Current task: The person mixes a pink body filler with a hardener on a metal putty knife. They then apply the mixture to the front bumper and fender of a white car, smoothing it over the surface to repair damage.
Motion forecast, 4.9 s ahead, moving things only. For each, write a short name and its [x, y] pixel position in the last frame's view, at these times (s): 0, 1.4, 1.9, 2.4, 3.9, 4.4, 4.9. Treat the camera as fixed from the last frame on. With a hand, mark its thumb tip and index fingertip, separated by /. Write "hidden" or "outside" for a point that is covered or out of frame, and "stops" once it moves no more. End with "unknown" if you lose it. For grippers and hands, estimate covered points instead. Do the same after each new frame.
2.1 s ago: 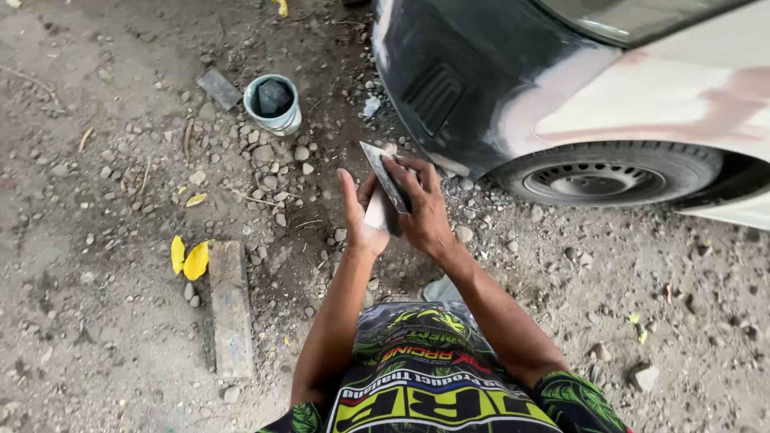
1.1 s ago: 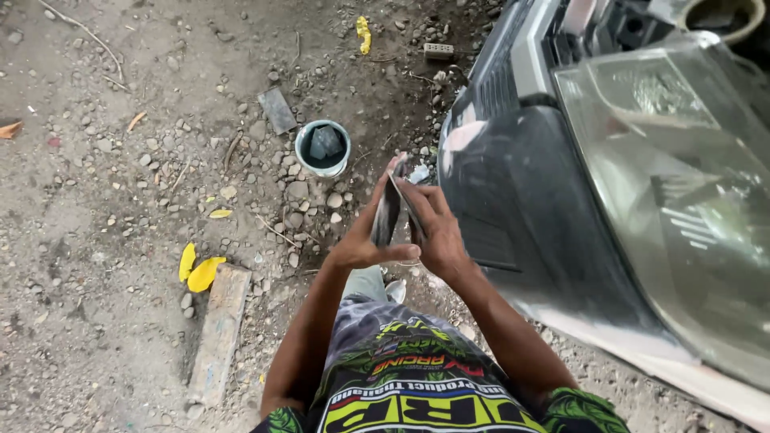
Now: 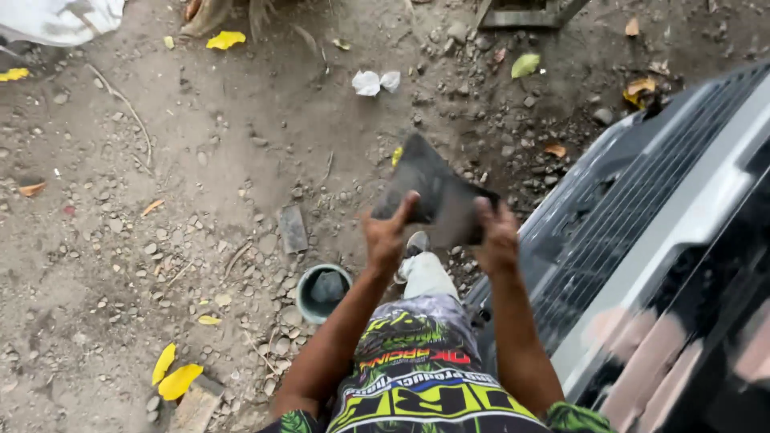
wide metal putty knife (mixing plate): [415, 178] hidden outside outside outside outside outside
black-handled metal putty knife (spreader): [462, 213] outside outside outside outside outside outside
left hand: [414, 203]/[415, 204] outside/[465, 16] outside outside outside outside outside
right hand: [486, 192]/[475, 189] outside outside outside outside outside outside

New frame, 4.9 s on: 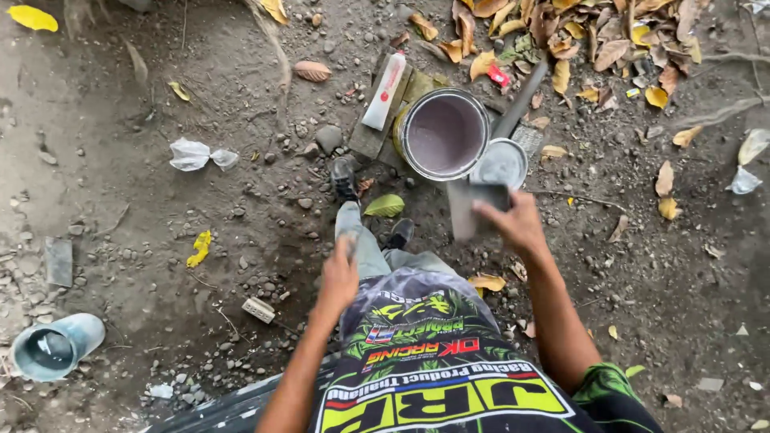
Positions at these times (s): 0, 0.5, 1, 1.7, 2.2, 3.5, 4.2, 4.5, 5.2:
wide metal putty knife (mixing plate): [349, 247] [336, 248] [320, 183] [429, 114] [399, 130] [414, 119] [435, 118] [420, 108] [466, 176]
black-handled metal putty knife (spreader): [476, 207] [446, 125] [443, 131] [507, 152] [465, 154] [496, 148] [469, 156] [472, 160] [498, 137]
left hand: [354, 257]/[348, 239] [338, 253]/[325, 236] [317, 183]/[319, 169] [427, 113]/[430, 122] [385, 129]/[392, 122] [408, 120]/[416, 115] [434, 128]/[433, 102] [415, 123]/[421, 120] [454, 173]/[460, 168]
right hand: [475, 210]/[480, 198] [446, 126]/[449, 114] [450, 141]/[447, 128] [501, 160]/[495, 141] [470, 161]/[449, 144] [491, 157]/[480, 140] [470, 184]/[445, 162] [479, 180]/[461, 167] [545, 148]/[518, 133]

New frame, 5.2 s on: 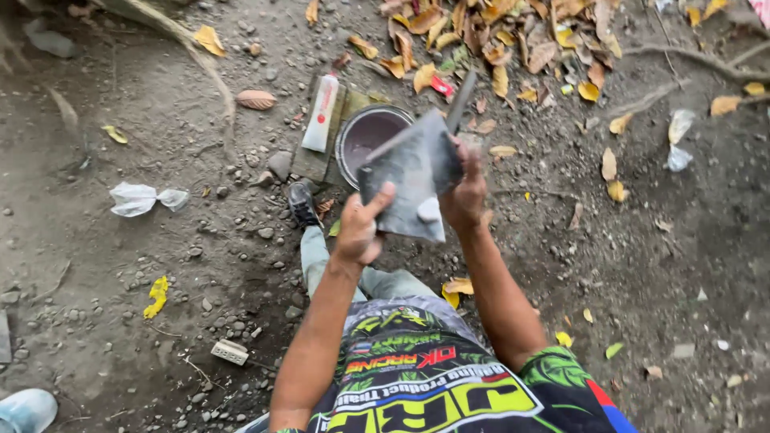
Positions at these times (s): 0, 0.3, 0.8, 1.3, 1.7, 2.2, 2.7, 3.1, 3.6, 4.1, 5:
wide metal putty knife (mixing plate): [403, 190] [336, 192] [302, 201] [272, 193] [231, 203] [209, 170] [187, 160] [162, 155] [151, 172] [155, 166] [183, 209]
black-handled metal putty knife (spreader): [431, 147] [360, 148] [322, 160] [286, 149] [237, 162] [215, 127] [196, 116] [172, 111] [146, 122] [122, 98] [113, 146]
white hardener tube with red tip: [321, 112] [321, 112] [321, 112] [321, 112] [321, 112] [321, 112] [321, 112] [321, 112] [304, 61] [237, 131] [333, 176]
round metal can lid: [437, 180] [437, 180] [443, 181] [380, 144] [343, 130] [344, 121] [359, 142] [382, 153] stops
left hand: [390, 189]/[396, 183] [325, 198]/[329, 187] [293, 207]/[291, 194] [264, 200]/[264, 188] [221, 209]/[224, 199] [197, 175]/[206, 166] [174, 164]/[184, 156] [149, 158]/[161, 149] [138, 178]/[148, 167] [147, 180]/[161, 182] [178, 221]/[208, 230]
right hand: [479, 152]/[453, 141] [460, 195]/[470, 194] [460, 198]/[467, 199] [401, 202]/[399, 198] [376, 192]/[373, 186] [342, 146]/[350, 101] [329, 127]/[350, 94] [342, 111]/[364, 98] [307, 44]/[321, 31] [237, 144]/[236, 108] [298, 194]/[310, 197]

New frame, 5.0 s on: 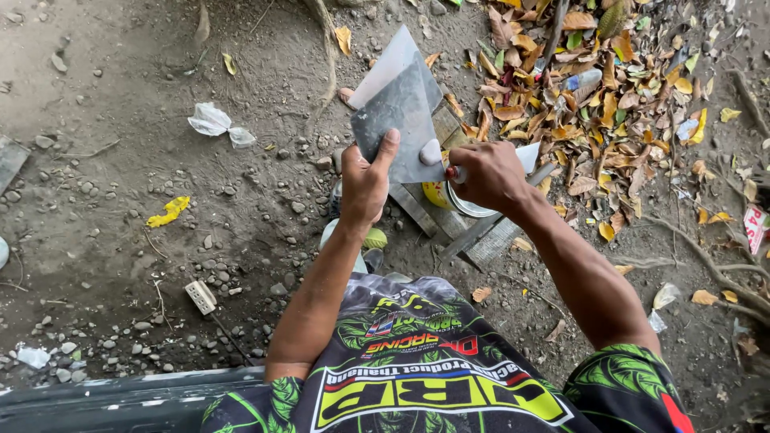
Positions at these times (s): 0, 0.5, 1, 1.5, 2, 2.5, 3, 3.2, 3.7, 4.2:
wide metal putty knife (mixing plate): [397, 130] [407, 138] [411, 143] [424, 148] [419, 149] [364, 154] [368, 136] [381, 141] [385, 155] [352, 184]
black-handled metal putty knife (spreader): [395, 66] [406, 80] [404, 89] [414, 90] [404, 94] [363, 99] [356, 85] [369, 88] [369, 110] [369, 125]
white hardener tube with red tip: [499, 165] [513, 165] [531, 178] [542, 182] [548, 180] [493, 181] [459, 172] [467, 179] [488, 177] [487, 190]
left hand: [391, 136]/[397, 154] [406, 142]/[413, 154] [407, 148]/[413, 168] [425, 153]/[422, 152] [418, 156]/[419, 159] [356, 161]/[357, 159] [363, 147]/[369, 165] [374, 149]/[380, 170] [373, 165]/[377, 162] [340, 183]/[345, 174]
right hand: [451, 168]/[461, 173] [466, 172]/[464, 177] [469, 172]/[487, 177] [466, 174]/[491, 176] [479, 166]/[500, 169] [454, 177]/[471, 159] [440, 185]/[447, 153] [444, 195]/[448, 161] [463, 189]/[473, 161] [424, 115]/[395, 113]

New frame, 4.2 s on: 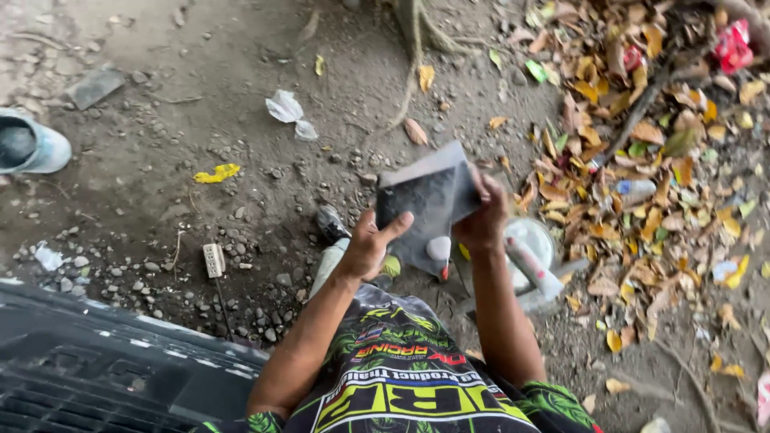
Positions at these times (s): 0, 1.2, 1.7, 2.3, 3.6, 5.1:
wide metal putty knife (mixing plate): [417, 219] outside outside outside outside outside
black-handled metal putty knife (spreader): [448, 172] outside outside outside outside outside
left hand: [408, 215]/[413, 208] outside outside outside outside outside
right hand: [497, 179]/[471, 168] outside outside outside outside outside

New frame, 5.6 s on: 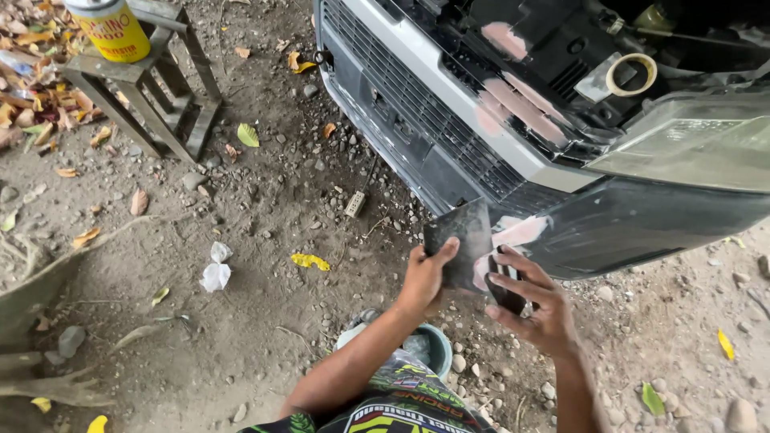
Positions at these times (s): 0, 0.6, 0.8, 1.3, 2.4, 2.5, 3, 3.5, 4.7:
wide metal putty knife (mixing plate): [461, 244] [508, 265] [536, 285] [591, 305] [707, 207] [701, 224] [743, 298] [737, 301] outside
black-handled metal putty knife (spreader): [505, 283] [584, 328] [598, 344] [723, 365] outside outside outside outside outside
left hand: [454, 240]/[462, 243] [502, 272]/[505, 287] [533, 294]/[535, 294] [584, 304]/[586, 303] [705, 209]/[694, 233] [700, 229]/[698, 249] [743, 300]/[741, 302] [742, 307]/[737, 326] outside
right hand: [489, 308]/[494, 278] [560, 366]/[554, 337] [588, 384]/[579, 354] [682, 393]/[688, 367] [769, 260]/[766, 237] outside/[769, 262] outside outside outside

